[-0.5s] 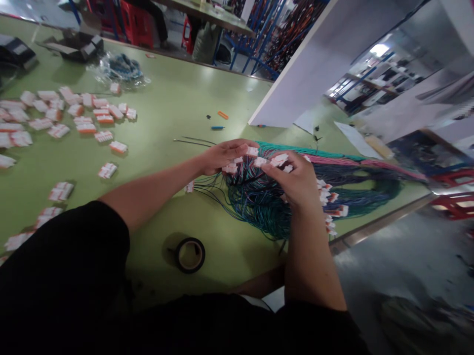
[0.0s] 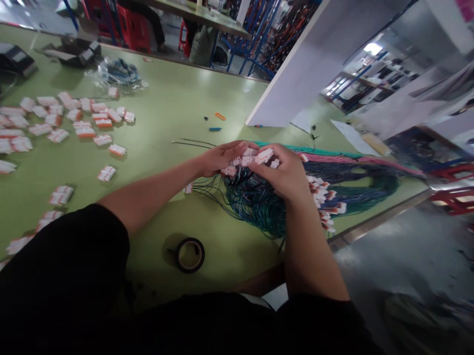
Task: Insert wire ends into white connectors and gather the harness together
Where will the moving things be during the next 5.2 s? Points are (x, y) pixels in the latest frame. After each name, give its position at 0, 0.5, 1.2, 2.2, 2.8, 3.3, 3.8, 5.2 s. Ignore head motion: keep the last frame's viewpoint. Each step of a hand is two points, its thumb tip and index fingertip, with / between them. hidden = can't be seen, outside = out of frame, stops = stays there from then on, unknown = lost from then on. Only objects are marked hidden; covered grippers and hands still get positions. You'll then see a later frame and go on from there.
bunch of wired white connectors: (241, 160) (244, 158) (250, 156) hidden (254, 162) stops
left hand: (252, 142)/(258, 151) (249, 158)/(246, 155) (262, 169)/(256, 159) unknown
right hand: (248, 163)/(256, 159) (253, 162)/(252, 152) (247, 159)/(249, 147) (292, 181)/(286, 179) (267, 152)/(266, 159) (298, 211)/(296, 198) (313, 197)/(309, 212) (297, 177)/(295, 173)

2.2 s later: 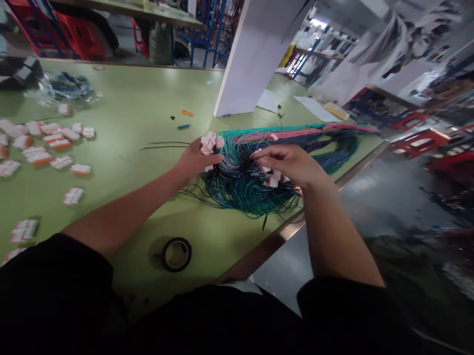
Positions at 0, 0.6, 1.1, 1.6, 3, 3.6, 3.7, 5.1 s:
white wired connector: hidden hidden hidden hidden (260, 155) (263, 155) (261, 156) (229, 143)
right hand: (257, 159)/(253, 159) (226, 138)/(230, 145) (272, 186)/(268, 175) (277, 170)/(280, 184) (264, 155)/(263, 152) (265, 157)/(259, 148) (263, 156)/(257, 152) (240, 136)/(241, 137)

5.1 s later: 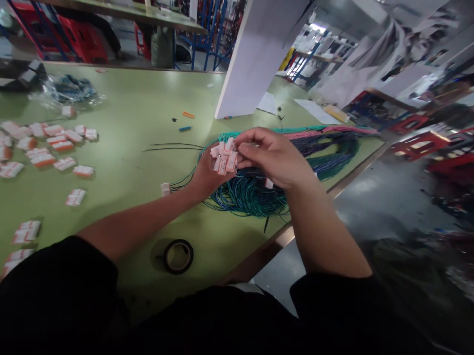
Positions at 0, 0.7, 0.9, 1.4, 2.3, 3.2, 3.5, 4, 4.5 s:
bunch of wired white connectors: (224, 157) (231, 156) (232, 155) (230, 154) (231, 155) (235, 161) (232, 157) stops
white wired connector: hidden hidden (269, 183) (268, 182) (270, 176) (262, 169) (252, 158) stops
right hand: (241, 138)/(242, 139) (250, 144)/(252, 154) (273, 142)/(268, 148) (267, 187)/(266, 176) (274, 165)/(275, 182) (279, 154)/(265, 166) (274, 165)/(271, 156) (276, 164)/(271, 155) (277, 165)/(274, 167)

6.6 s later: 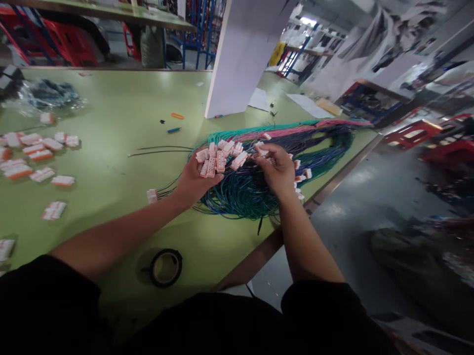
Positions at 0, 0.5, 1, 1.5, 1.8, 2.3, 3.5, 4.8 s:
white wired connector: (261, 150) (261, 156) (260, 159) (255, 155) (252, 152) (240, 141) (249, 147) hidden
right hand: (257, 157)/(257, 148) (258, 154)/(254, 157) (263, 149)/(254, 155) (255, 146)/(248, 153) (252, 142)/(245, 153) (239, 125)/(230, 140) (266, 149)/(261, 154) (260, 144)/(252, 153)

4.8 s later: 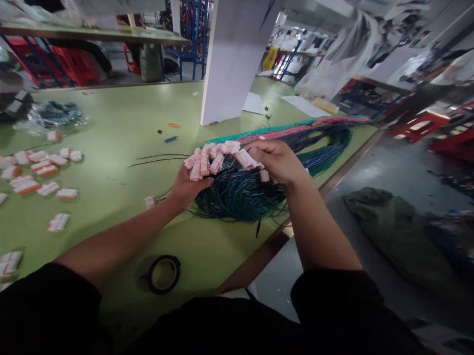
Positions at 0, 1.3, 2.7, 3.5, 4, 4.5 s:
white wired connector: hidden (265, 176) (272, 175) (269, 171) (246, 167) (232, 167)
right hand: (247, 148)/(243, 157) (250, 158)/(248, 157) (273, 161)/(263, 168) (270, 155)/(258, 166) (248, 150)/(238, 160) (239, 146)/(228, 163)

